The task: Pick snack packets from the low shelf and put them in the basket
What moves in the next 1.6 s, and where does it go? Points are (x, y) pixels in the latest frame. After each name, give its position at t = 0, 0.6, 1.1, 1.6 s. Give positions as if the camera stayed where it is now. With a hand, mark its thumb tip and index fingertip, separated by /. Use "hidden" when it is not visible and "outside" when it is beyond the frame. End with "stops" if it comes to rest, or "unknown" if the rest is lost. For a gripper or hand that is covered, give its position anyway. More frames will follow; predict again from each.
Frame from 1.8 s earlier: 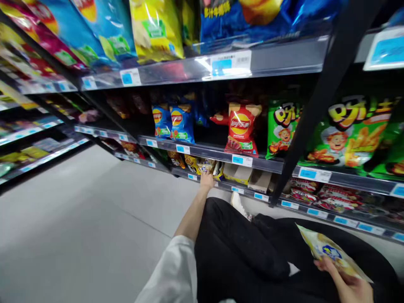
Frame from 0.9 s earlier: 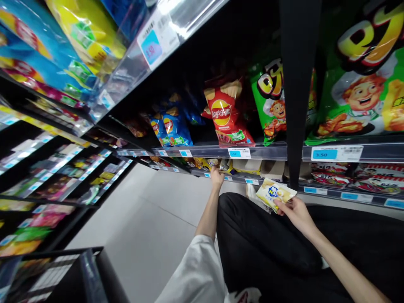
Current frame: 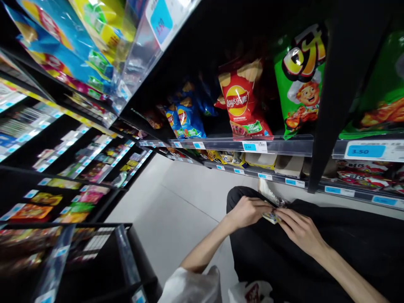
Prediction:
pale yellow snack packet with blue logo: (270, 214) (216, 161) hidden hidden
left hand: (260, 211)/(273, 211) (216, 162)/(219, 158) (222, 161)/(226, 157) (224, 160)/(229, 157)
right hand: (283, 220)/(273, 214) (282, 223)/(273, 223) stops

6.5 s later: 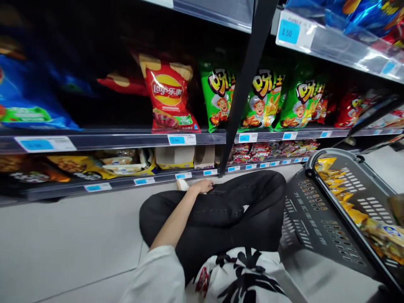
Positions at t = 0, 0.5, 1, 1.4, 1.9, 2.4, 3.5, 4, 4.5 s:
pale yellow snack packet with blue logo: hidden hidden (290, 206) (257, 190) (161, 173) (182, 187) (188, 183) (192, 182) (197, 182)
left hand: (211, 188)/(213, 186) (219, 198)/(221, 194) (228, 231)/(229, 227) outside/(231, 284) unknown

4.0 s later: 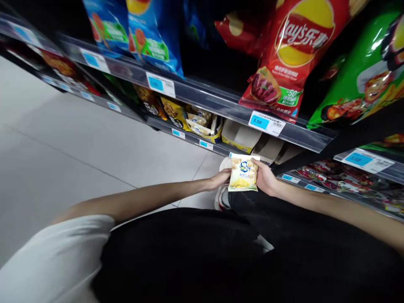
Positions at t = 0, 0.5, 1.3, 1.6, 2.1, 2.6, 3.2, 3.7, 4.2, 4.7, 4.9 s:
left hand: (238, 176)/(243, 173) (244, 194)/(248, 192) (241, 195)/(245, 192) (241, 196)/(243, 193) stops

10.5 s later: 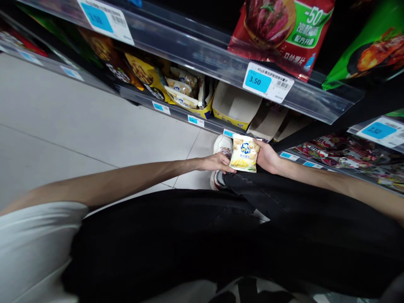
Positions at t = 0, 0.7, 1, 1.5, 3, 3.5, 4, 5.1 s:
left hand: (235, 173)/(235, 173) (235, 173)/(235, 173) (235, 173)/(235, 173) (234, 173)/(235, 172) (235, 173)/(235, 173) (234, 173)/(235, 172) (234, 173)/(234, 173) (235, 165)/(236, 160)

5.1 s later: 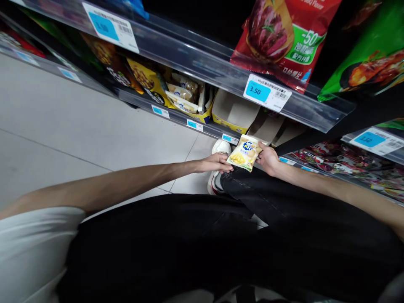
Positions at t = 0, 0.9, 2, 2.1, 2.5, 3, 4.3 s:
pale yellow snack packet with blue logo: (245, 152) (236, 154) (240, 155) stops
left hand: (234, 170)/(235, 165) (237, 166)/(236, 177) stops

